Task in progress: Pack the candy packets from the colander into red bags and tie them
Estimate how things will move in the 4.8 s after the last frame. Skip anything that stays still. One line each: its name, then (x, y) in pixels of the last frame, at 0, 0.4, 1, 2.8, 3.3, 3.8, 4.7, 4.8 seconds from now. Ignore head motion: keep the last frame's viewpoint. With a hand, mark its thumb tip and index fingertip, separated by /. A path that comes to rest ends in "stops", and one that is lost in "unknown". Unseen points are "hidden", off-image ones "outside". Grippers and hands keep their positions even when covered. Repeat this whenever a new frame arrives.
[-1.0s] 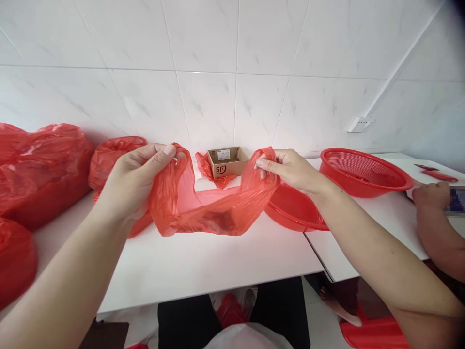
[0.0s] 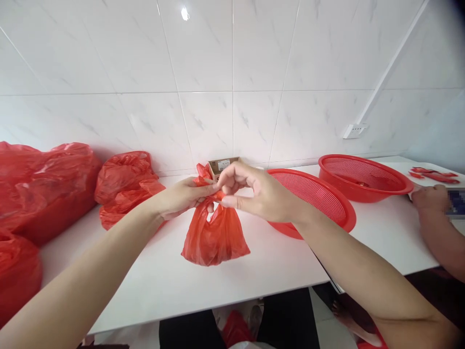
red plastic bag: (214, 233) (228, 220) (212, 221) hidden hidden hidden hidden hidden
left hand: (223, 188)/(220, 201) (206, 189)/(222, 183) (164, 219)/(168, 228) unknown
right hand: (224, 197)/(221, 189) (220, 189)/(209, 183) (255, 187)/(256, 196) (231, 260)/(232, 261) (232, 258)/(232, 260) (232, 256)/(232, 261) (241, 241)/(240, 226) (244, 240)/(240, 235)

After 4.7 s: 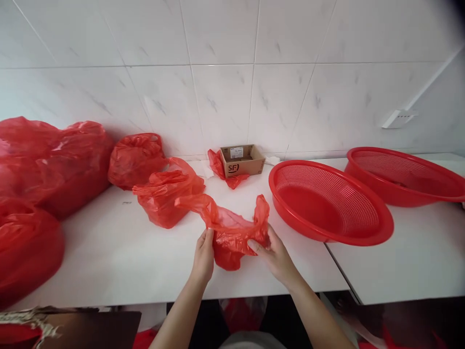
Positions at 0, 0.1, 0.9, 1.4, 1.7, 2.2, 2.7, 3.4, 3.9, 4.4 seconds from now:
red plastic bag: (231, 236) (233, 242) (209, 234) (277, 234) (308, 225) (227, 233) (226, 237) (210, 259) (211, 288) (232, 240)
red plastic colander: (405, 176) (405, 176) (413, 176) (444, 152) (399, 147) (314, 206) (316, 202) stops
red plastic colander: (329, 202) (329, 202) (329, 202) (330, 201) (359, 202) (405, 179) stops
left hand: (212, 226)/(221, 230) (209, 228)/(217, 231) (177, 239)/(176, 239) (271, 217)/(271, 215) (303, 213)/(301, 199) (208, 224)/(205, 222) (203, 236)/(203, 231) (184, 248)/(191, 241) (180, 245)/(185, 240) (214, 243)/(217, 235)
right hand: (253, 240)/(252, 222) (258, 239)/(252, 232) (402, 188)/(422, 187) (427, 179)/(441, 180) (422, 200)/(436, 193) (362, 256)/(362, 247) (308, 274)/(310, 265) (231, 270)/(229, 255) (237, 261)/(234, 260) (232, 269)/(231, 278)

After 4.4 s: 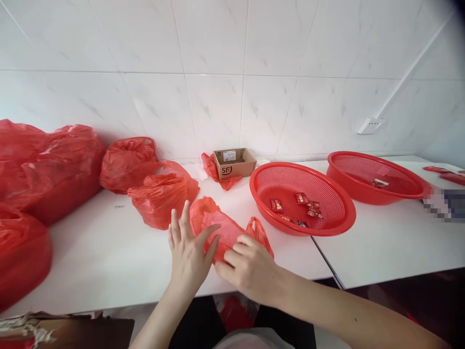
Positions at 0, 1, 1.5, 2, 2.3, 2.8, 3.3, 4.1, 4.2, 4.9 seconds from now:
red plastic bag: (227, 235) (223, 265) (224, 263) (214, 247) (223, 243) (218, 251) (232, 268) (231, 258) (231, 257) (229, 250)
red candy packet: (276, 206) (276, 206) (276, 206) (276, 206) (276, 206) (276, 206) (277, 208) hidden hidden (233, 231)
left hand: (209, 239)/(212, 231) (189, 279)/(199, 265) (195, 261)/(187, 244) unknown
right hand: (227, 260)/(226, 269) (238, 256)/(235, 230) (230, 291)/(228, 246) (224, 265)/(222, 231) (226, 249)/(221, 244) (242, 242)/(234, 229) (282, 220)/(275, 213) (287, 218)/(286, 212) (287, 217)/(286, 211) (244, 218)/(234, 215)

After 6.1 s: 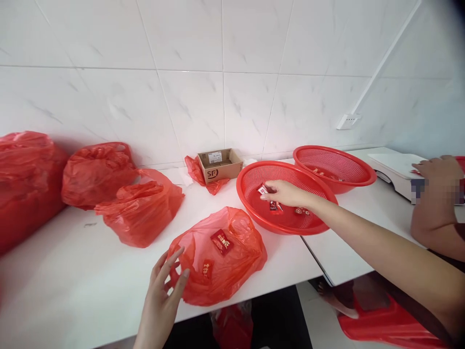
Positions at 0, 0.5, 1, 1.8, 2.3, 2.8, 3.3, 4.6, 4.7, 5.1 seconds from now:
red plastic bag: (218, 257) (219, 260) (215, 258) (212, 264) (198, 278) (160, 271) (162, 260) (195, 287) (199, 282) (161, 295)
black and red candy packet: (275, 206) (220, 265) (220, 265) (220, 265) hidden hidden hidden hidden hidden hidden
red and white candy packet: (263, 191) (204, 252) (204, 252) hidden hidden hidden hidden hidden hidden hidden
bunch of red candy packets: (302, 210) (295, 207) (292, 206) (202, 252) hidden hidden hidden hidden hidden hidden
left hand: (188, 268)/(184, 249) (187, 271)/(177, 248) (187, 274)/(174, 250) (165, 283)/(166, 274) (116, 255)/(129, 256) (74, 252)/(71, 214) (93, 249)/(91, 206) (97, 277)/(92, 284) (67, 314)/(45, 332) outside/(65, 217)
right hand: (260, 201)/(265, 201) (252, 196)/(250, 188) (289, 215)/(284, 207) (226, 245)/(217, 243) (243, 234)/(240, 238) unknown

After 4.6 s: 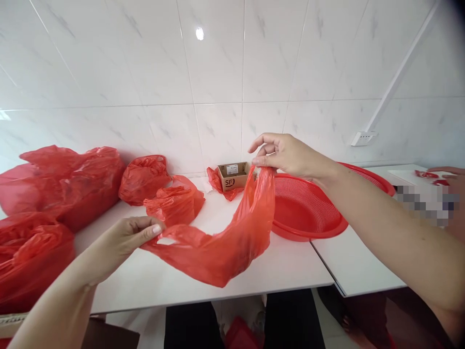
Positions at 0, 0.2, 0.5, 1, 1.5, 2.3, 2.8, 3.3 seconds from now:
red plastic bag: (222, 244) (225, 239) (205, 236) (216, 243) (214, 226) (219, 219) (211, 223) (207, 237)
left hand: (164, 231)/(159, 236) (151, 246)/(139, 255) (144, 194)/(162, 187) unknown
right hand: (252, 167)/(250, 160) (257, 166)/(255, 159) (259, 168)/(253, 159) (205, 184)/(200, 173) (221, 185)/(214, 184) (250, 187)/(254, 193) (240, 181)/(245, 187) (202, 186)/(205, 192)

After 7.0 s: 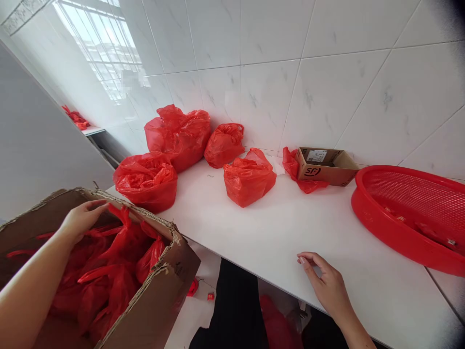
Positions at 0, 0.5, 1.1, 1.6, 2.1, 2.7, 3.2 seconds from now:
red plastic bag: hidden hidden (250, 176) (249, 150) (320, 236) (344, 235) (331, 241)
red bag holding spare bags: (248, 179) (248, 179) (258, 195) (257, 172) stops
right hand: (301, 260)/(298, 260) (303, 258)/(298, 259) (250, 238)/(250, 216) (255, 230)/(249, 222) (364, 250)/(356, 251) (386, 254)/(376, 238) (361, 265)/(348, 255)

